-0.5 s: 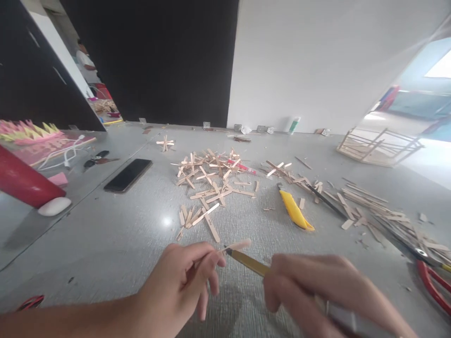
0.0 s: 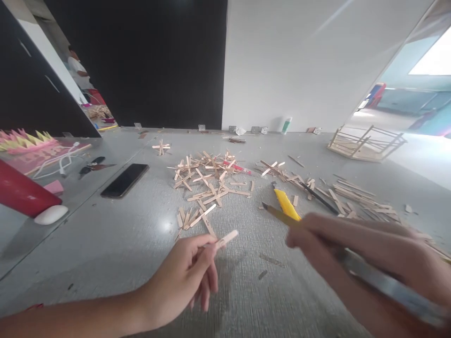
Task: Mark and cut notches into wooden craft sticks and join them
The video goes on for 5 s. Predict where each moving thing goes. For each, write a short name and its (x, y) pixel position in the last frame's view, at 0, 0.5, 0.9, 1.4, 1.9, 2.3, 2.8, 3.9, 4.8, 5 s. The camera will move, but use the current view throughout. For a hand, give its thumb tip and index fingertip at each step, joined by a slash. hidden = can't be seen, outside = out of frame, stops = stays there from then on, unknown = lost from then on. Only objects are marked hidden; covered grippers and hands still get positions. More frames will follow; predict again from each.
notched wooden craft stick: (224, 240) (229, 254) (233, 270) (232, 268) (235, 269) (233, 265) (233, 268) (234, 258) (229, 249) (229, 248)
slim yellow utility knife with metal end: (331, 249) (292, 233) (274, 225) stops
left hand: (217, 244)/(223, 251) (221, 255)/(223, 263) (233, 267)/(231, 296) (232, 264)/(223, 295) (235, 267)/(224, 295) (238, 277)/(233, 278) (235, 273)/(230, 272) (235, 271)/(228, 278) (232, 276)/(222, 283) (232, 278)/(223, 285)

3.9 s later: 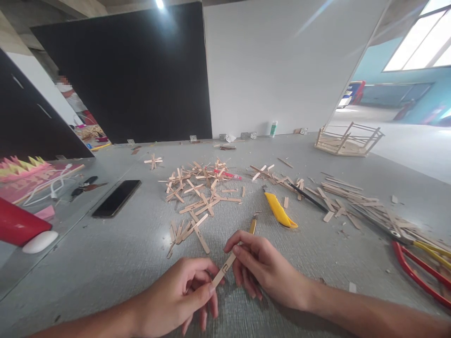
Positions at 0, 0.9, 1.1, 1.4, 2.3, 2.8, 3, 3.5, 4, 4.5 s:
notched wooden craft stick: (225, 269) (220, 260) (220, 259) (221, 261) (220, 270) (220, 265) (220, 274) (221, 278) (217, 284) (201, 284)
left hand: (225, 282)/(221, 291) (223, 289)/(215, 297) (224, 291)/(216, 299) (222, 298)/(219, 306) (222, 277)/(222, 277) (220, 291)/(220, 283) (226, 288)/(226, 286) (234, 294)/(229, 290) (234, 301)/(230, 302) (230, 302)/(206, 301)
right hand: (230, 244)/(227, 254) (234, 263)/(216, 246) (233, 271)/(215, 246) (227, 292)/(213, 240) (228, 284)/(212, 251) (231, 281)/(215, 251) (233, 283)/(212, 252) (226, 287)/(212, 260) (227, 286)/(212, 267) (234, 277)/(218, 255)

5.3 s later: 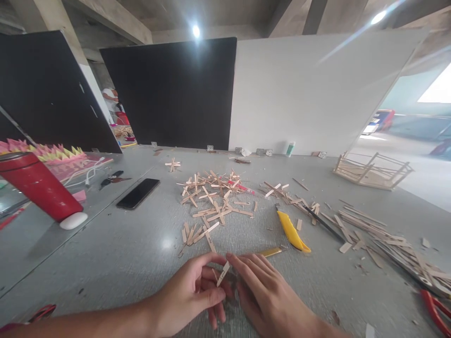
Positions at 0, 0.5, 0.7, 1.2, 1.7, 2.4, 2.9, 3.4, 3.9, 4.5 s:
notched wooden craft stick: (223, 274) (224, 267) (224, 262) (223, 258) (214, 254) (215, 257) (216, 257) (215, 258) (214, 258) (217, 269)
left hand: (231, 290)/(228, 267) (229, 285)/(229, 278) (230, 282)/(225, 287) (222, 270)/(222, 281) (216, 260)/(224, 277) (218, 261)/(224, 281) (219, 263)/(224, 282) (221, 265)/(223, 284) (220, 264)/(224, 279) (218, 274)/(208, 297)
right hand: (244, 279)/(225, 260) (249, 274)/(229, 252) (254, 274)/(232, 247) (256, 275)/(238, 245) (253, 283)/(231, 260) (253, 284)/(228, 259) (252, 284)/(222, 261) (252, 285)/(223, 264) (251, 284)/(225, 261) (243, 296)/(225, 275)

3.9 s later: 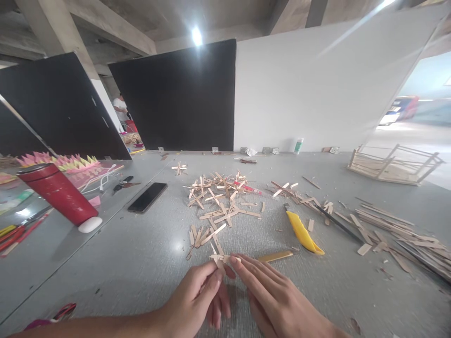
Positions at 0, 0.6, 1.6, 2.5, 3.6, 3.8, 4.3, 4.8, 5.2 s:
notched wooden craft stick: (221, 260) (224, 271) (232, 285) (242, 285) (234, 294) (232, 294) (233, 305) (237, 288) (241, 285)
left hand: (226, 266)/(233, 281) (226, 276)/(217, 299) (220, 292)/(215, 315) (219, 298)/(235, 275) (220, 289)/(226, 303) (223, 301)/(224, 308) outside/(222, 304) (226, 294)/(231, 285) (223, 297)/(242, 293)
right hand: (260, 287)/(232, 263) (251, 298)/(232, 277) (248, 289)/(235, 275) (260, 275)/(246, 282) (248, 297)/(249, 305) (244, 284)/(245, 299) (249, 293)/(245, 305) (249, 289)/(240, 287) (251, 285)/(241, 285)

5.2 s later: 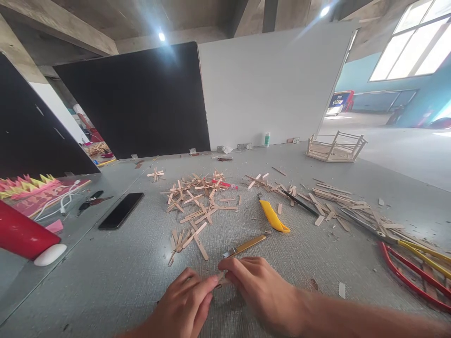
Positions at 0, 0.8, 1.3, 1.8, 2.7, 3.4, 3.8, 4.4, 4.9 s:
notched wooden craft stick: (221, 278) (220, 297) (212, 285) (211, 275) (215, 280) (218, 283) (219, 279) (215, 276) (215, 272)
left hand: (204, 294)/(220, 285) (201, 289)/(216, 274) (201, 287)/(215, 270) unknown
right hand: (229, 275)/(222, 278) (221, 291)/(229, 304) (223, 300)/(232, 307) (225, 284)/(233, 298) (230, 277)/(229, 286) (230, 271)/(229, 283) (225, 280)/(223, 284) (225, 277)/(233, 295) (226, 275)/(232, 294)

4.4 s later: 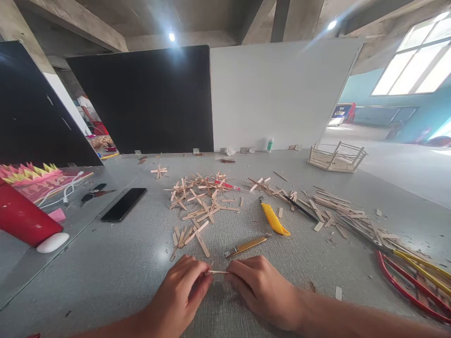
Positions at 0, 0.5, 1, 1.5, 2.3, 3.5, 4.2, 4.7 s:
left hand: (205, 272)/(210, 284) (204, 275)/(212, 283) (204, 277)/(215, 269) (204, 288)/(209, 302) (208, 288)/(209, 303) (202, 277)/(216, 266) (207, 282)/(220, 268) (205, 280)/(215, 279)
right hand: (228, 274)/(234, 291) (229, 272)/(233, 291) (227, 274)/(230, 291) (226, 278)/(223, 283) (230, 274)/(222, 278) (230, 275)/(221, 279) (228, 281)/(217, 278) (232, 266)/(226, 271)

